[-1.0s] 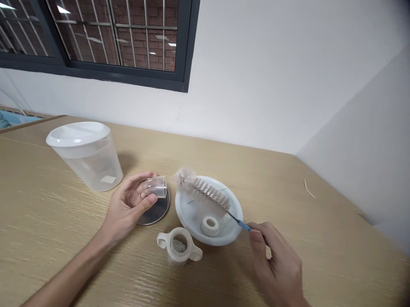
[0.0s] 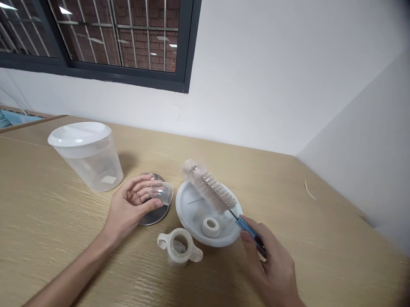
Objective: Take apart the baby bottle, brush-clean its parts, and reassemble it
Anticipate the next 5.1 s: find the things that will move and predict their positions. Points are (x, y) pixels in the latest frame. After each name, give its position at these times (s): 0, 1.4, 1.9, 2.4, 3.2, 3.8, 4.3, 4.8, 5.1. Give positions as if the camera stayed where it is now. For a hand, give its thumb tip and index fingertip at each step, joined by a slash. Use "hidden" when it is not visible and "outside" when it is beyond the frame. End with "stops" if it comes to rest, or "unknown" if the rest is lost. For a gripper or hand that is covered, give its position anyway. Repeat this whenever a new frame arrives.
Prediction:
clear plastic bottle cap: (163, 193) (160, 196) (163, 197) (161, 196) (162, 189) (162, 187) (160, 189) (156, 184) (155, 184)
left hand: (162, 199)/(151, 178) (164, 204)/(153, 183) (165, 206)/(153, 182) (164, 201)/(151, 181) (158, 192)/(152, 178) (156, 192)/(152, 178) (159, 195)/(155, 174) (150, 182)/(159, 179) (147, 180)/(161, 185)

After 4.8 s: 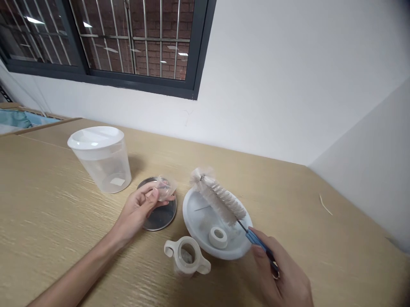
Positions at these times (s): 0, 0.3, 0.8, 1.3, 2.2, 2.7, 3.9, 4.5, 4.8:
clear plastic bottle cap: (165, 189) (165, 189) (163, 188) (168, 191) (167, 192) (170, 198) (176, 210) (177, 215) (178, 216)
bottle brush with blue handle: (236, 218) (236, 219) (236, 220) (237, 220) (224, 227) (219, 228) (219, 231) (220, 234) (221, 235)
left hand: (161, 187)/(169, 184) (158, 185)/(170, 190) (156, 182)/(172, 189) (161, 188)/(172, 189) (168, 200)/(168, 182) (169, 205)/(171, 185) (174, 223)/(176, 196) (174, 228)/(178, 202) (174, 229)/(179, 203)
right hand: (255, 248)/(248, 232) (255, 248)/(247, 233) (257, 250)/(247, 233) (258, 250)/(248, 234) (247, 253)/(238, 234) (245, 252)/(234, 235) (246, 252)/(234, 233) (248, 251)/(236, 233) (248, 250)/(237, 235)

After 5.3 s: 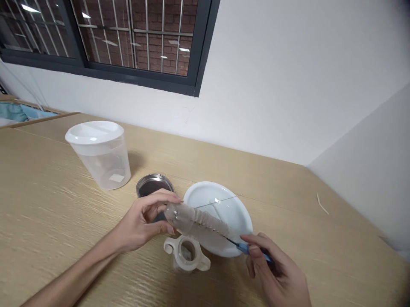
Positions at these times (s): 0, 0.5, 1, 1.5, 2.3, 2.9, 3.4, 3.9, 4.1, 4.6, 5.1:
clear plastic bottle cap: (179, 217) (179, 216) (172, 200) (172, 200) (175, 203) stops
bottle brush with blue handle: (222, 235) (222, 237) (219, 216) (219, 216) (221, 220) (220, 219) (221, 222) (217, 217) stops
left hand: (175, 231)/(180, 204) (175, 227)/(180, 201) (171, 204)/(172, 188) (172, 209)/(173, 189) (175, 214)/(175, 192) (175, 216)/(176, 192) (174, 217)/(175, 192) (174, 211)/(174, 190) (174, 211)/(174, 190) (174, 214)/(175, 190) (174, 215)/(175, 191)
right hand: (251, 246)/(241, 240) (247, 241)/(243, 242) (267, 239)/(265, 226) (268, 236)/(265, 230) (272, 232)/(265, 232) (267, 233)/(256, 228) (266, 234)/(258, 256) (255, 231)/(254, 222) (258, 234)/(255, 227) (259, 233)/(253, 230) (260, 232)/(253, 231)

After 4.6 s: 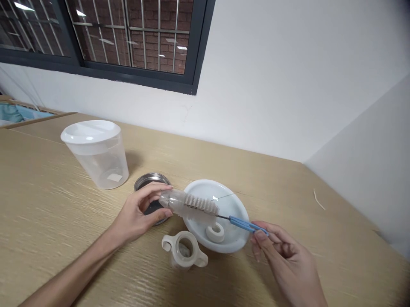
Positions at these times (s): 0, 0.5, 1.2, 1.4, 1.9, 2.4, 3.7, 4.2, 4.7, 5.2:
right hand: (255, 228)/(250, 226) (256, 228)/(249, 227) (256, 227)/(256, 250) (256, 228)/(256, 251) (258, 226)/(247, 226) (254, 229)/(249, 223) (259, 229)/(259, 219) (256, 231)/(250, 227) (255, 231)/(253, 247) (258, 229)/(250, 239)

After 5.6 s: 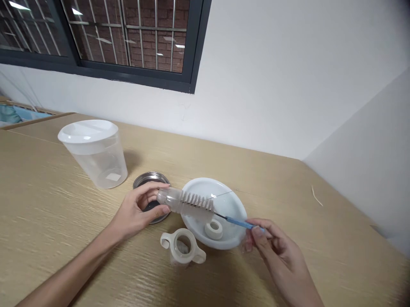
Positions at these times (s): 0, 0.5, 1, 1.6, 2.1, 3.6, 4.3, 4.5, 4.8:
clear plastic bottle cap: (169, 200) (169, 201) (171, 201) (161, 188) (167, 193) (166, 188) stops
bottle brush with blue handle: (213, 212) (216, 217) (216, 224) (231, 212) (235, 211) (265, 200) (225, 215) (231, 208) (231, 211)
left hand: (170, 209)/(170, 188) (169, 210)/(170, 188) (170, 211)/(172, 188) (162, 196)/(159, 173) (167, 202)/(159, 175) (165, 201)/(162, 178) (167, 201)/(165, 179) stops
right hand: (254, 228)/(248, 230) (253, 227)/(245, 224) (241, 233)/(239, 240) (244, 235)/(241, 228) (246, 235)/(244, 230) (273, 221)/(266, 217) (244, 234)/(237, 218) (247, 231)/(242, 217) (247, 234)/(241, 217)

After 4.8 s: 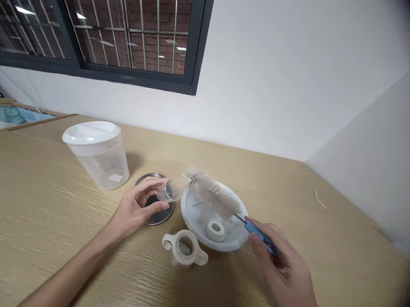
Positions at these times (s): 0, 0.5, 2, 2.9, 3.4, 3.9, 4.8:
clear plastic bottle cap: (169, 190) (170, 192) (176, 199) (173, 196) (172, 195) (171, 190) (166, 182)
left hand: (169, 203)/(168, 179) (168, 205)/(170, 183) (170, 204)/(177, 191) (172, 206)/(171, 188) (170, 205)/(168, 185) (168, 199)/(168, 182) (164, 189)/(161, 175)
right hand: (249, 236)/(243, 219) (251, 234)/(244, 220) (248, 238)/(242, 221) (247, 237)/(242, 222) (245, 237)/(239, 224) (250, 238)/(244, 223) (248, 237)/(240, 227)

